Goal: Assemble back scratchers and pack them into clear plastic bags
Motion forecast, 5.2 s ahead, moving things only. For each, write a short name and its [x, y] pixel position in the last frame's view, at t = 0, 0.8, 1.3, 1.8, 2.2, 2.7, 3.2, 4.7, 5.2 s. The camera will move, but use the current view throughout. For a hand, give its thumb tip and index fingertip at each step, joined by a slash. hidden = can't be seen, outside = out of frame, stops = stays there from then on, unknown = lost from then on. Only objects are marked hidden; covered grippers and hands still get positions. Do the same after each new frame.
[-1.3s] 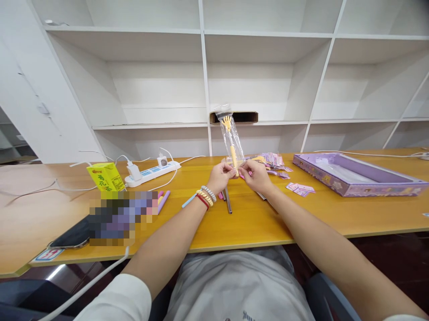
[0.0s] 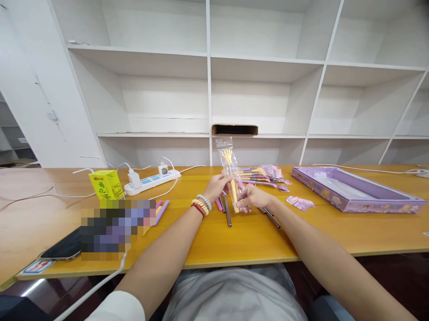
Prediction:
yellow back scratcher in clear plastic bag: [231, 177] [229, 186] [245, 165] [252, 173] [253, 174] [235, 184] stops
pink and purple label card: [300, 203] [300, 203] [300, 203] [300, 203] [300, 203] [301, 202] [297, 199] [272, 174] [256, 182]
pink and purple label card: [292, 200] [292, 200] [292, 200] [292, 200] [292, 200] [292, 200] [288, 200] [277, 196] [277, 196]
left hand: [234, 175]/[230, 184] [211, 162]/[212, 168] [242, 193]/[243, 182] [239, 197]/[239, 189] [238, 184]/[235, 193] [219, 181]/[214, 190] [218, 181]/[212, 188] [219, 181]/[213, 187] [222, 178]/[214, 183]
right hand: [237, 208]/[238, 209] [248, 217]/[248, 218] [237, 192]/[240, 194] [238, 192]/[242, 197] [236, 188]/[239, 199] [289, 198]/[296, 197] [283, 198]/[290, 195] [271, 172]/[275, 173] [255, 183]/[260, 186]

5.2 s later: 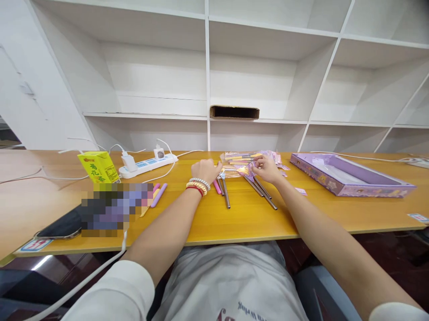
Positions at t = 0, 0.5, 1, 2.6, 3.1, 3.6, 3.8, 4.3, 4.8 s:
yellow back scratcher in clear plastic bag: [233, 169] [237, 167] [236, 164] stops
pink and purple label card: [255, 166] [262, 163] [262, 161] hidden [263, 161] [262, 158] [261, 157] [263, 159] [263, 161]
right hand: [253, 168]/[257, 171] [259, 165]/[263, 167] [261, 160]/[271, 161] unknown

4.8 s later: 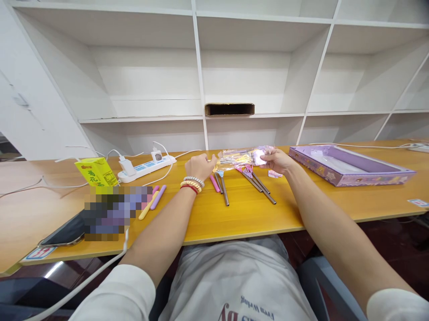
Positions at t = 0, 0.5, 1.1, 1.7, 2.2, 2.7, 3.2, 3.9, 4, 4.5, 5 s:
yellow back scratcher in clear plastic bag: [236, 160] [236, 159] [236, 162] [235, 164] [236, 163] [243, 147] [245, 151] stops
pink and purple label card: [259, 157] [259, 157] [257, 159] [255, 160] [256, 159] [262, 144] hidden hidden hidden hidden hidden
right hand: [259, 159]/[263, 156] [260, 157]/[264, 156] [258, 158]/[263, 158] [250, 160]/[254, 161] [253, 159]/[256, 159] [260, 145]/[262, 141] [261, 146]/[262, 140] [269, 146]/[270, 146] [272, 146]/[273, 147] [282, 162]/[280, 162] [273, 172]/[276, 172]

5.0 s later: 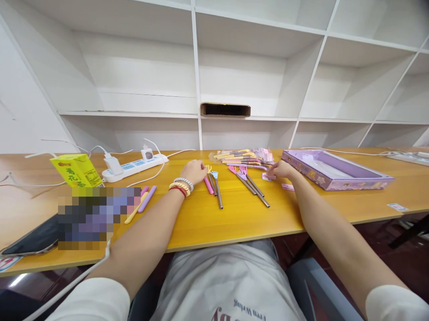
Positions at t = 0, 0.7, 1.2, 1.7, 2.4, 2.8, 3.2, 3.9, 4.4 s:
metal rod with yellow claw: [212, 181] [212, 181] [212, 181] [212, 181] [211, 180] [209, 174] [232, 169] [236, 168] [236, 167]
left hand: [205, 168]/[204, 171] [211, 174]/[210, 175] [206, 175]/[205, 176] [208, 176]/[205, 181] [215, 178]/[210, 182] [213, 173]/[208, 178] [231, 172]/[226, 177] [154, 194]/[152, 190] [157, 198]/[151, 192]
right hand: [267, 174]/[270, 175] [259, 181]/[266, 179] [261, 179]/[262, 178] [266, 176]/[268, 174] [228, 174]/[228, 172] [228, 177]/[229, 178] [227, 163]/[231, 174] stops

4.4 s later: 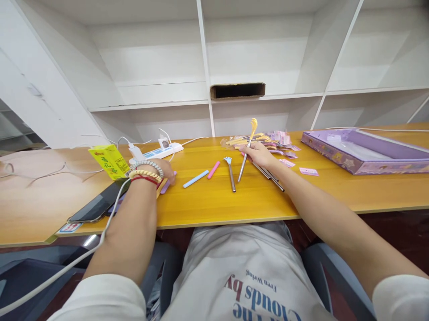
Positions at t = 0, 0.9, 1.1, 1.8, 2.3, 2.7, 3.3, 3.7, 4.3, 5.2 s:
metal rod with yellow claw: [247, 151] [245, 152] [244, 152] [245, 150] [253, 147] [253, 147] [266, 138] [280, 136] [274, 136] [272, 136]
yellow handle sleeve: [156, 188] [156, 188] [156, 188] [156, 188] [156, 188] [218, 172] [236, 148] [242, 151] [241, 152] [234, 148]
purple handle sleeve: [166, 186] [170, 184] [180, 178] [204, 170] [223, 164] stops
light blue handle sleeve: [196, 179] [196, 179] [196, 179] [221, 165] [227, 166] stops
pink handle sleeve: [214, 169] [214, 169] [214, 169] [225, 162] [232, 162] stops
left hand: [174, 182]/[168, 176] [175, 183]/[167, 184] [185, 179]/[180, 178] [229, 167]/[220, 165] [227, 155]/[221, 164] [224, 182]/[213, 181] [232, 159]/[231, 162] [235, 160]/[234, 163] [235, 159]/[235, 162] [233, 149]/[227, 160]
right hand: [239, 148]/[244, 157] [237, 149]/[243, 158] [237, 150]/[245, 158] [239, 150]/[247, 159] [246, 146]/[254, 155] [245, 147]/[254, 155] [260, 136]/[263, 145] [281, 128]/[280, 136] [275, 125]/[272, 137] [266, 133]/[264, 137]

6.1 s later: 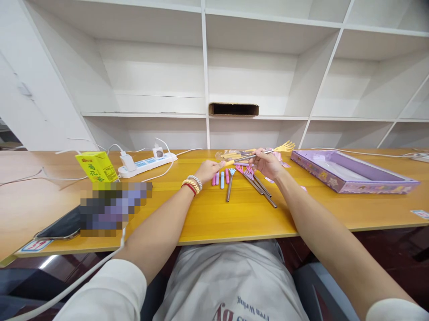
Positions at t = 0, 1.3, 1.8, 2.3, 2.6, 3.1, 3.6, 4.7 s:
metal rod with yellow claw: [263, 154] [259, 154] [249, 164] [249, 168] [249, 164] [246, 162] [249, 162] [235, 176]
yellow handle sleeve: [225, 164] [226, 167] [216, 164] [209, 174] [211, 163] [210, 160] [221, 161] [214, 173]
left hand: [227, 162]/[215, 176] [233, 169]/[230, 169] [223, 167]/[221, 165] [214, 162]/[209, 167] [211, 160]/[205, 166] [210, 161]/[204, 164] [220, 161]/[219, 162] [217, 172]/[210, 180]
right hand: [256, 153]/[256, 155] [253, 153]/[249, 156] [260, 157]/[260, 158] [257, 167]/[258, 166] [257, 163]/[257, 163] [253, 162]/[254, 162] [250, 163]/[253, 163] [233, 177]/[237, 179]

